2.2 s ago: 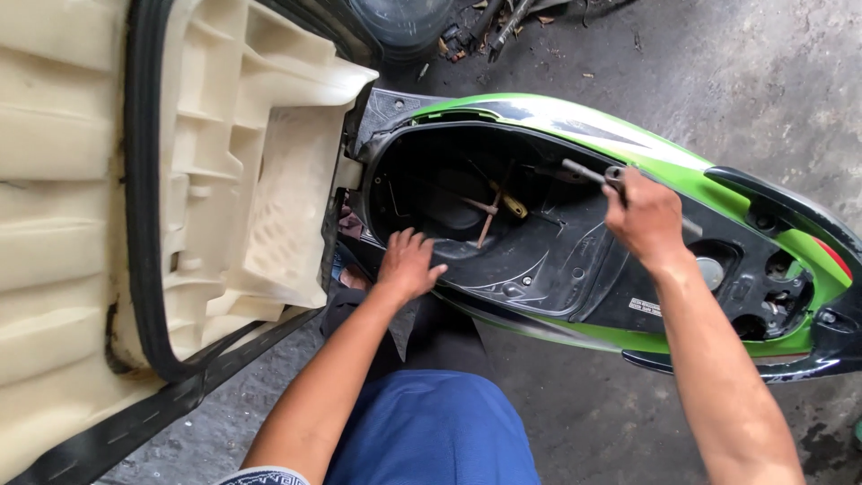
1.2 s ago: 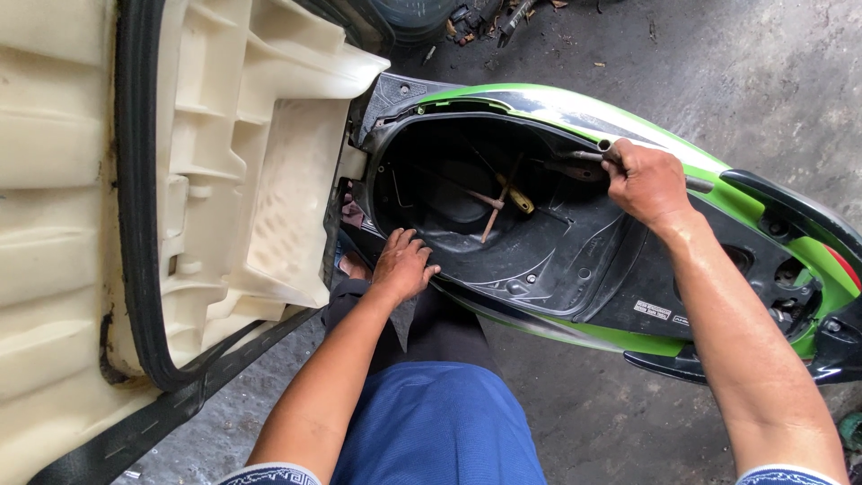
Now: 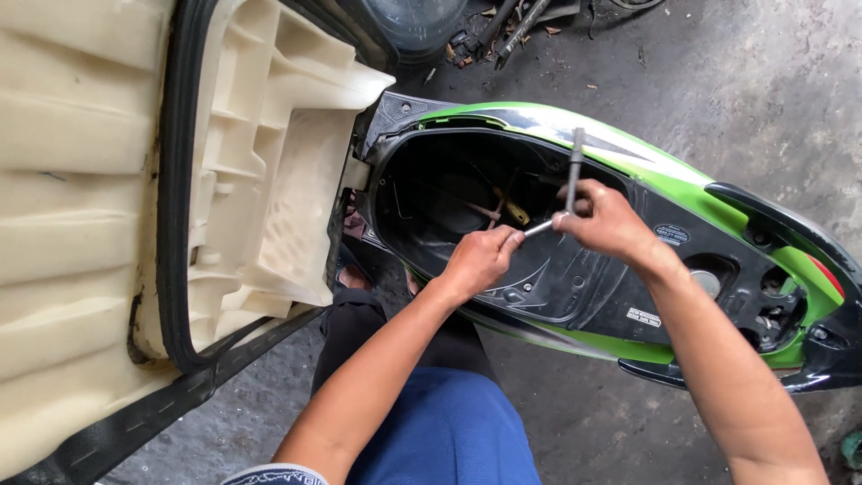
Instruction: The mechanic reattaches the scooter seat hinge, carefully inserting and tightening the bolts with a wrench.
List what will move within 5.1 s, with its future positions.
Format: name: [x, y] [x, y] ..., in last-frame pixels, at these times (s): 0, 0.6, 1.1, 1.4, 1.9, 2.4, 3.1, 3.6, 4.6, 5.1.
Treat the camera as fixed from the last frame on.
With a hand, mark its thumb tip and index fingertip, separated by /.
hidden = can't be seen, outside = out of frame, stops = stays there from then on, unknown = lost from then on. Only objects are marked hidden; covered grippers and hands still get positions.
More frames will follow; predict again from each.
Y-shaped metal socket wrench: [567, 210] [603, 184] [600, 176] [593, 161] [599, 169] [595, 166] [597, 160] [588, 172] [585, 165] [581, 168]
left hand: [522, 238]/[522, 240] [491, 250]/[485, 243] [442, 264]/[435, 254] [444, 265]/[436, 255] [584, 229]/[586, 234] [587, 222]/[593, 241] [571, 200]/[570, 215] [543, 152]/[553, 164] [556, 203]/[555, 205] [550, 162]/[545, 160]
right hand: [553, 222]/[562, 199] [600, 191]/[601, 183] [593, 181]/[595, 173] [584, 172]/[598, 173] [580, 167]/[576, 187] [602, 174]/[595, 158] [593, 152]/[598, 148] [588, 170]/[589, 179] [583, 181]/[580, 165] [570, 170]/[575, 168]

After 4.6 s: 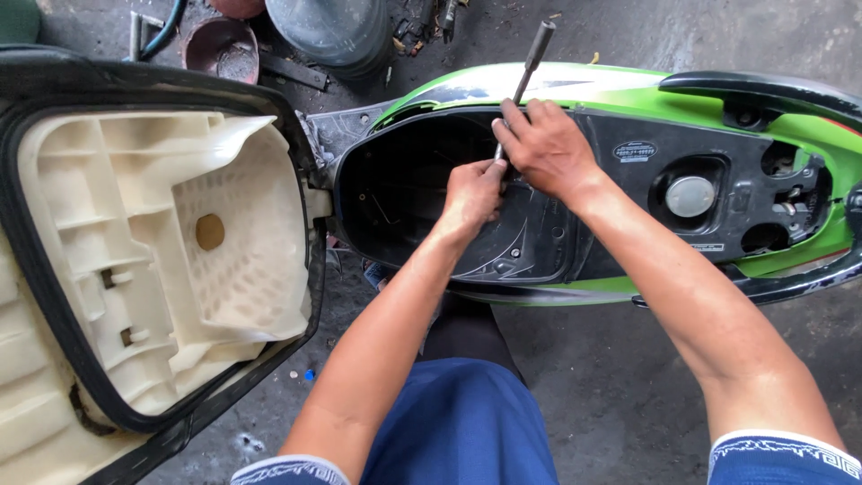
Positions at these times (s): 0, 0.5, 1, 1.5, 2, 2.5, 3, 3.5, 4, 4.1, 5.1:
Y-shaped metal socket wrench: [510, 115] [509, 119] [493, 120] [503, 122] [520, 111] [509, 109] [508, 110] [504, 128] [516, 122] [519, 114] [507, 105]
left hand: [502, 162]/[507, 164] [464, 129]/[467, 126] [490, 148]/[490, 145] [526, 165]/[533, 167] [488, 136]/[488, 139] [522, 178]/[519, 169] [517, 169]/[529, 180] [470, 145]/[474, 145] [513, 164]/[523, 164] [510, 161]/[520, 165] [525, 178]/[522, 169]
right hand: [508, 133]/[498, 119] [505, 124]/[510, 120] [499, 124]/[514, 123] [517, 109]/[511, 87] [518, 116]/[524, 114] [502, 124]/[526, 122] [509, 135]/[492, 116] [506, 132]/[513, 131] [499, 99]/[514, 115] [502, 95]/[515, 117] [507, 121]/[525, 120]

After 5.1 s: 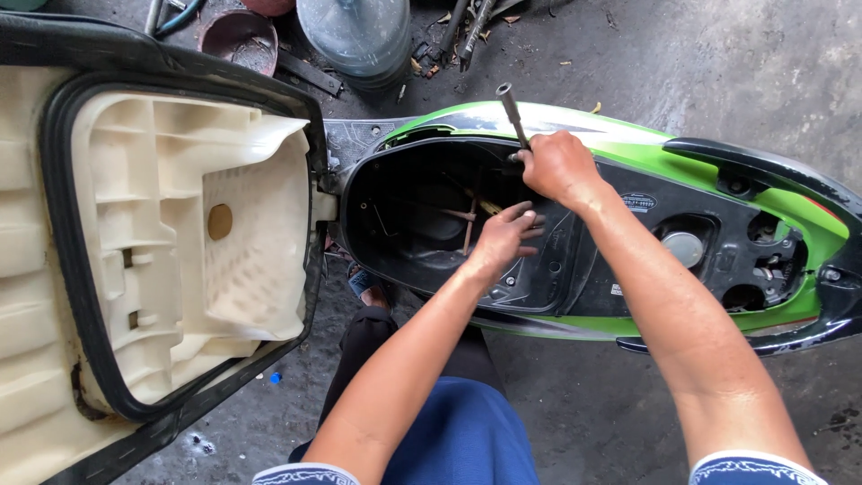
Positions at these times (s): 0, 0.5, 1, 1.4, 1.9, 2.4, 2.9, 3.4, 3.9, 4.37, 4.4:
Y-shaped metal socket wrench: [523, 141] [525, 150] [525, 150] [531, 150] [537, 155] [529, 157] [525, 157] [518, 155] [519, 160] [508, 149] [509, 149]
left hand: [533, 212]/[529, 203] [534, 199]/[549, 207] [531, 199]/[543, 209] [504, 183]/[505, 186] [507, 198]/[508, 201] [494, 167]/[491, 168] [488, 162]/[485, 166] [486, 147]/[490, 152] [485, 153]/[487, 152] [474, 188]/[481, 185] [475, 191]/[481, 188]
right hand: [521, 156]/[538, 158] [530, 140]/[537, 143] [530, 162]/[517, 154] [513, 158]/[530, 155] [522, 169]/[533, 158] [516, 169]/[530, 157] [515, 162]/[528, 156] [513, 164]/[525, 162] [510, 165]/[525, 166] [505, 155]/[518, 163] [504, 155]/[517, 164]

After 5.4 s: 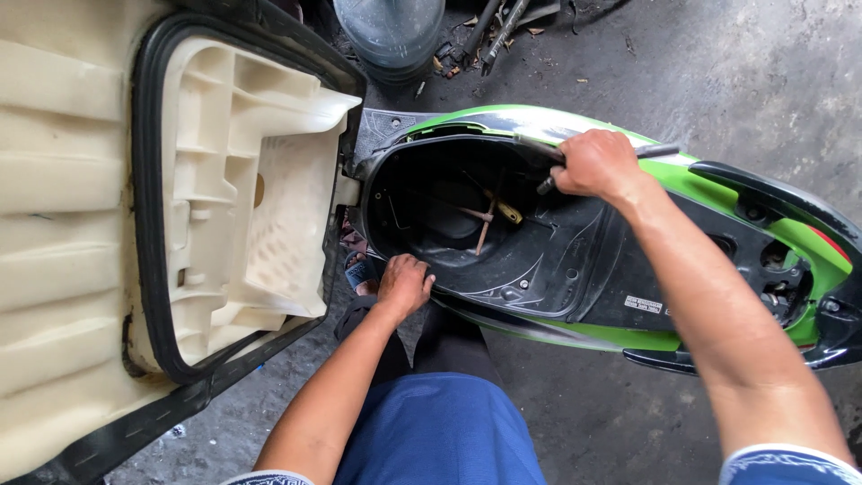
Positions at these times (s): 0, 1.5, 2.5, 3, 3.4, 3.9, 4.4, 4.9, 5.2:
left hand: [432, 278]/[426, 268] [549, 210]/[551, 204] [527, 181]/[527, 175] [524, 181]/[524, 176] [527, 186]/[528, 181] [556, 222]/[561, 217] [557, 221]/[558, 217] [532, 185]/[529, 175] [521, 183]/[521, 173]
right hand: [554, 172]/[570, 164] [567, 172]/[563, 167] [542, 175]/[546, 154] [540, 176]/[546, 153] [545, 175]/[551, 165] [561, 162]/[564, 162] [556, 163]/[559, 164] [546, 164]/[546, 162] [544, 165]/[542, 165]

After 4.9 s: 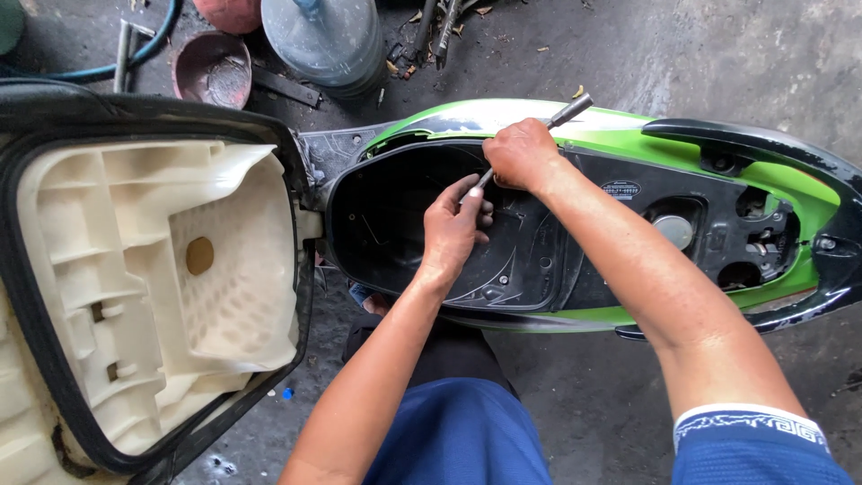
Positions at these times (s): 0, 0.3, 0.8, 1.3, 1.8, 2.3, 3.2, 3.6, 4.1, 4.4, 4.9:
Y-shaped metal socket wrench: [512, 151] [509, 152] [509, 151] [510, 160] [544, 315] [534, 320] [523, 317] [528, 317] [524, 317] [516, 304] [526, 303]
left hand: [476, 190]/[475, 179] [467, 190]/[467, 178] [458, 173]/[463, 163] [461, 179]/[466, 172] [517, 366]/[521, 347] [503, 371]/[509, 351] [499, 306]/[499, 305] [520, 365]/[513, 351] [502, 330]/[502, 328] [496, 300]/[492, 296] [494, 323]/[494, 315]
right hand: [498, 160]/[499, 157] [494, 162]/[493, 162] [489, 163]/[497, 154] [494, 167]/[503, 161] [544, 319]/[546, 302] [538, 322]/[528, 294] [529, 322]/[539, 320] [518, 310]/[525, 319] [532, 322]/[538, 322] [531, 308]/[531, 306] [519, 294]/[518, 322]

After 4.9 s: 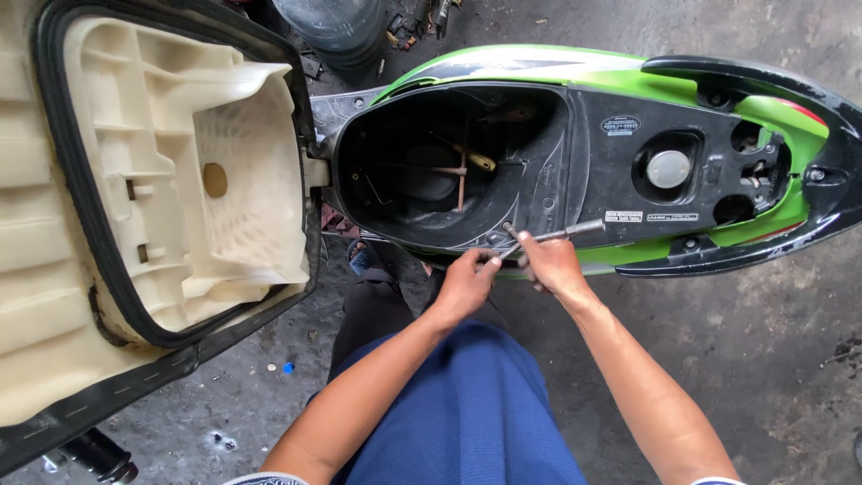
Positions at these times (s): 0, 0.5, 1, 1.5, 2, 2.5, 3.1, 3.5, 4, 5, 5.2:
Y-shaped metal socket wrench: [528, 242] [535, 247] [528, 240] [528, 242] [526, 240] [522, 253] [527, 244] [530, 236] [503, 257] [526, 248] [523, 248]
left hand: [498, 262]/[497, 258] [504, 244]/[488, 241] [498, 248]/[492, 248] [507, 268]/[502, 263] [502, 231]/[494, 230] [498, 266]/[496, 261] [508, 272]/[506, 266] [502, 259]/[497, 247] [503, 235]/[493, 229] [514, 238]/[510, 225] [500, 231]/[494, 219]
right hand: [522, 234]/[521, 262] [527, 238]/[543, 259] [519, 265]/[531, 231] [521, 233]/[521, 251] [526, 253]/[544, 247] [514, 265]/[520, 283] [520, 238]/[517, 256] [525, 249]/[526, 229] [497, 261]/[515, 268] [525, 257]/[542, 256] [512, 245]/[526, 270]

